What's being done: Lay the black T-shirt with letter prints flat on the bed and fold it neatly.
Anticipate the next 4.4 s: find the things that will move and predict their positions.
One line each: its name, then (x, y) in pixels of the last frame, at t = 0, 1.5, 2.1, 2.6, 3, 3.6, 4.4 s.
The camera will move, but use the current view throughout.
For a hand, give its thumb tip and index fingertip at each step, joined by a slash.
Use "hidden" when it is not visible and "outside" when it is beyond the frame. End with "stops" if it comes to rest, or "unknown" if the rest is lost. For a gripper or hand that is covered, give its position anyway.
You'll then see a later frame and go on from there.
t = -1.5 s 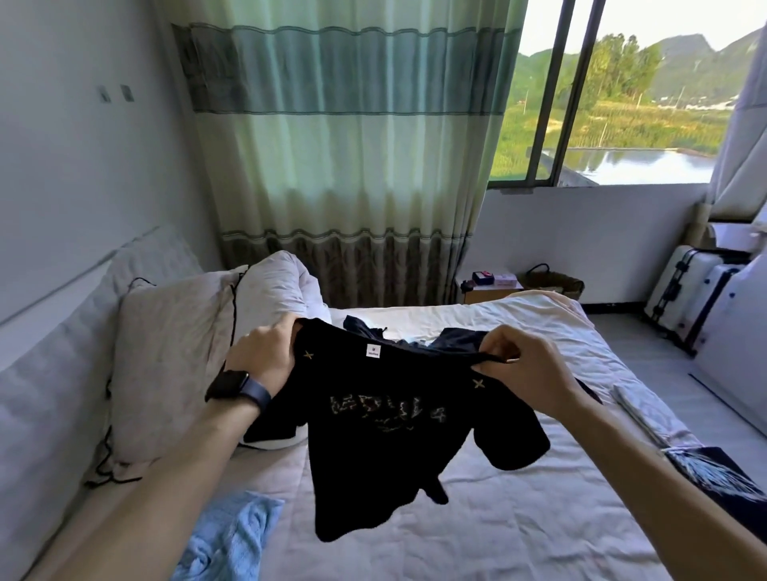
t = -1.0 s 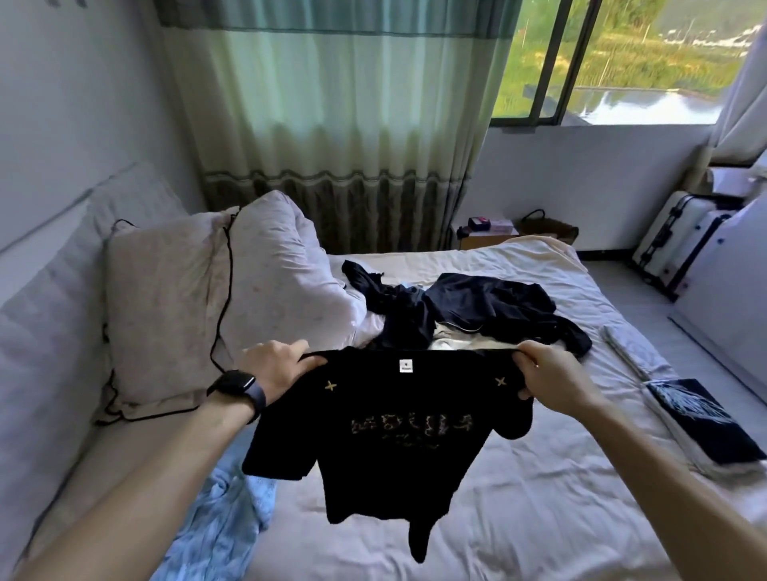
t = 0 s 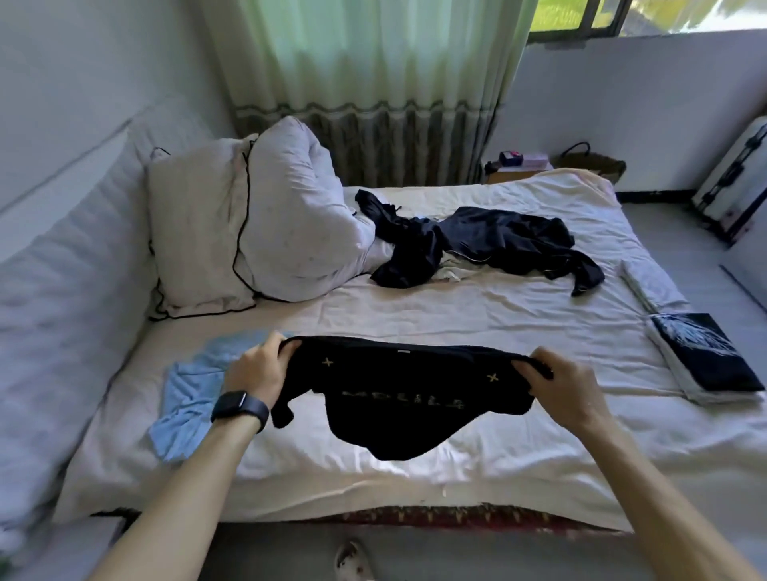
black T-shirt with letter prints: (401, 395) (404, 384) (408, 387) (411, 411) (411, 411) (413, 409) (430, 401)
left hand: (292, 339)/(280, 346) (358, 421)/(341, 415) (341, 442)/(338, 455) (363, 466)/(350, 448) (389, 416)/(386, 395) (454, 372)/(459, 355) (489, 360)/(493, 361)
right hand: (521, 365)/(534, 378) (451, 427)/(466, 433) (474, 443)/(475, 451) (470, 480)/(484, 472) (441, 413)/(450, 395) (474, 371)/(479, 379) (484, 387)/(488, 388)

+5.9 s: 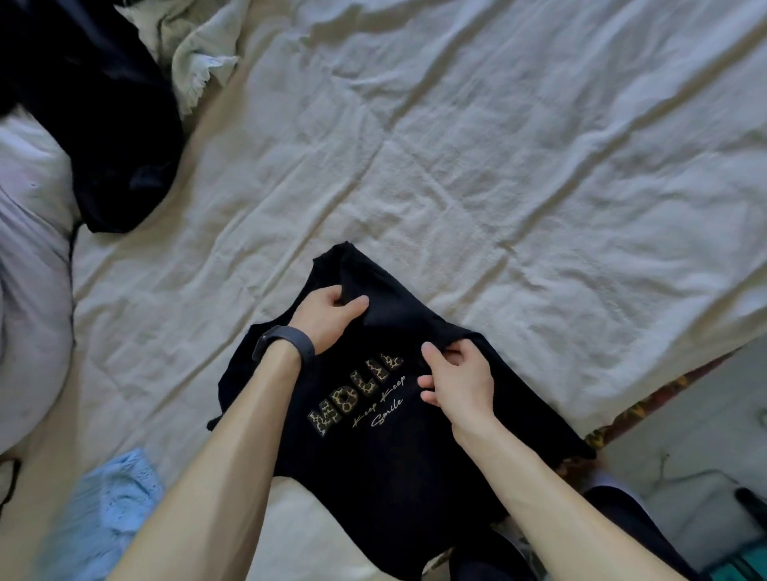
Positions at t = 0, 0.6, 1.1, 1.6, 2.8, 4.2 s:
black T-shirt with letter prints: (389, 425) (388, 426) (393, 424) (390, 422) (356, 456) (362, 449)
left hand: (367, 295)/(362, 307) (366, 247)/(345, 246) (381, 253)/(364, 240) (393, 332)/(367, 306) (253, 454)/(236, 475) (330, 472)/(306, 454)
right hand: (426, 340)/(432, 343) (445, 325)/(452, 330) (431, 328)/(440, 336) (444, 340)/(451, 353) (220, 441)/(197, 398) (279, 386)/(275, 368)

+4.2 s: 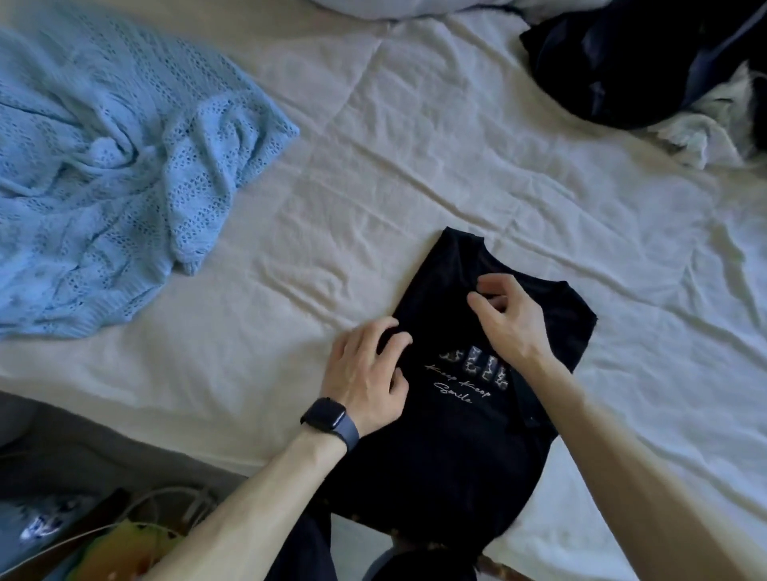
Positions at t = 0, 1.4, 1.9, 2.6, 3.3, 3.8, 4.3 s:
black T-shirt with letter prints: (453, 401) (461, 384) (453, 388) (446, 395) (420, 562) (452, 505) (450, 415)
left hand: (398, 373)/(405, 342) (436, 261)/(421, 232) (435, 345)/(450, 297) (299, 483)/(285, 480) outside (301, 499)/(307, 493) (380, 294)/(368, 308)
right hand: (471, 297)/(474, 283) (475, 340)/(496, 327) (521, 370)/(552, 343) (475, 556)/(475, 562) outside outside (586, 408)/(573, 413)

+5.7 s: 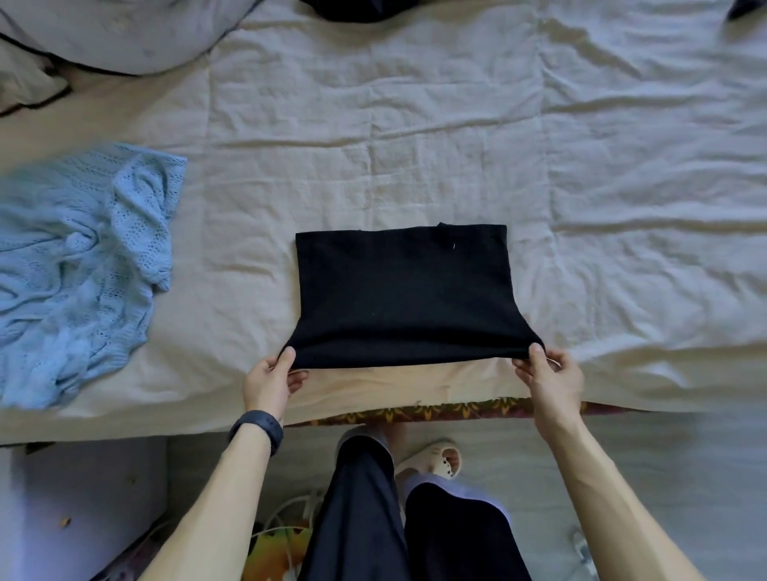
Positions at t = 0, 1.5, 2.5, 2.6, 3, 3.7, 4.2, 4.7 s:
black T-shirt with letter prints: (407, 297) (409, 296) (406, 291) (409, 290) (399, 291) (358, 303) (352, 305) (349, 300)
left hand: (290, 351)/(292, 360) (490, 355)/(478, 310) (489, 325)/(482, 316) (491, 320)/(484, 309) (502, 321)/(497, 311) (330, 356)/(324, 346) (309, 363)/(306, 361) (322, 350)/(299, 350)
right hand: (535, 345)/(535, 351) (517, 275)/(518, 236) (540, 246)/(535, 264) (519, 239)/(515, 262) (494, 256)/(493, 257) (351, 254)/(357, 244) (306, 265)/(322, 247) (379, 313)/(398, 301)

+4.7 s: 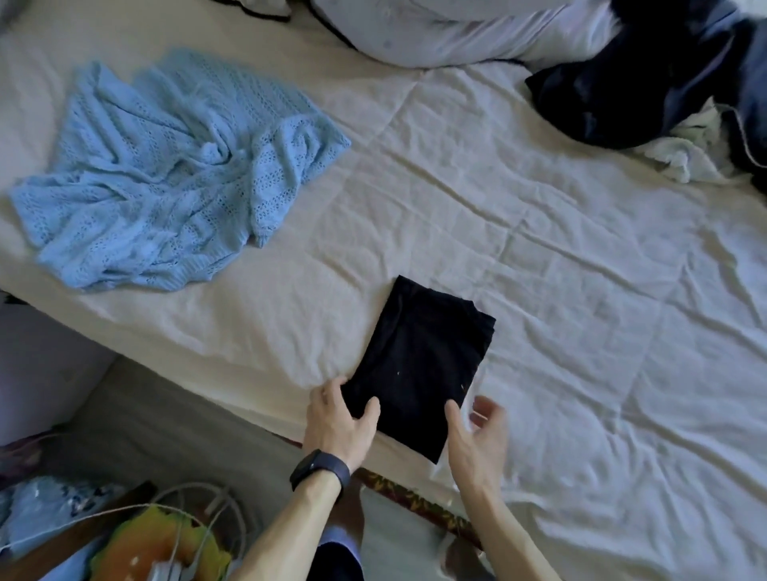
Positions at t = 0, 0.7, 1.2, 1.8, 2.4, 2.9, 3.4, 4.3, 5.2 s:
black T-shirt with letter prints: (419, 363) (425, 369) (425, 381) (561, 455) hidden hidden hidden hidden outside
left hand: (372, 397)/(344, 379) (412, 395)/(427, 352) (472, 341)/(479, 303) (544, 382)/(554, 364) unknown
right hand: (451, 400)/(470, 396) (442, 392)/(469, 361) (444, 437)/(445, 446) (589, 525)/(593, 535) unknown

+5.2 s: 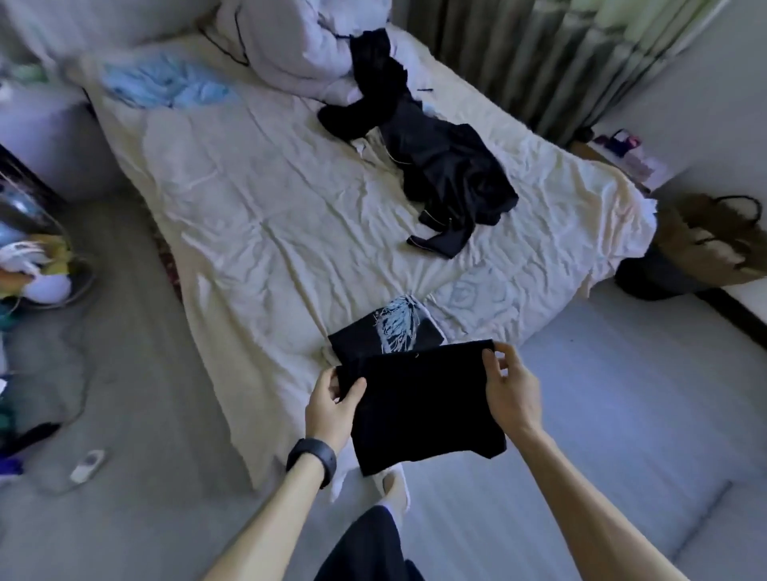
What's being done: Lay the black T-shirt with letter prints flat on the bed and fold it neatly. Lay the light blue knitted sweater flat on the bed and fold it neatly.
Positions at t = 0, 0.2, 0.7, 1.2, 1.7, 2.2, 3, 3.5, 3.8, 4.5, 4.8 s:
black T-shirt with letter prints: (422, 404) (410, 363) (388, 328) (385, 333) (385, 325) (377, 342) (377, 342) (377, 342) (377, 342) hidden hidden
left hand: (362, 379)/(350, 372) (356, 355)/(344, 351) (343, 328)/(335, 331) (354, 340)/(336, 342) (367, 333)/(342, 322) (386, 354)/(370, 329) (321, 348)/(319, 337) outside outside outside outside
right hand: (488, 349)/(484, 347) (457, 314)/(453, 315) (412, 285)/(410, 288) (414, 318)/(422, 313) (411, 311)/(409, 299) (395, 335)/(389, 317) (403, 334)/(393, 327) (66, 313)/(54, 250) outside outside outside

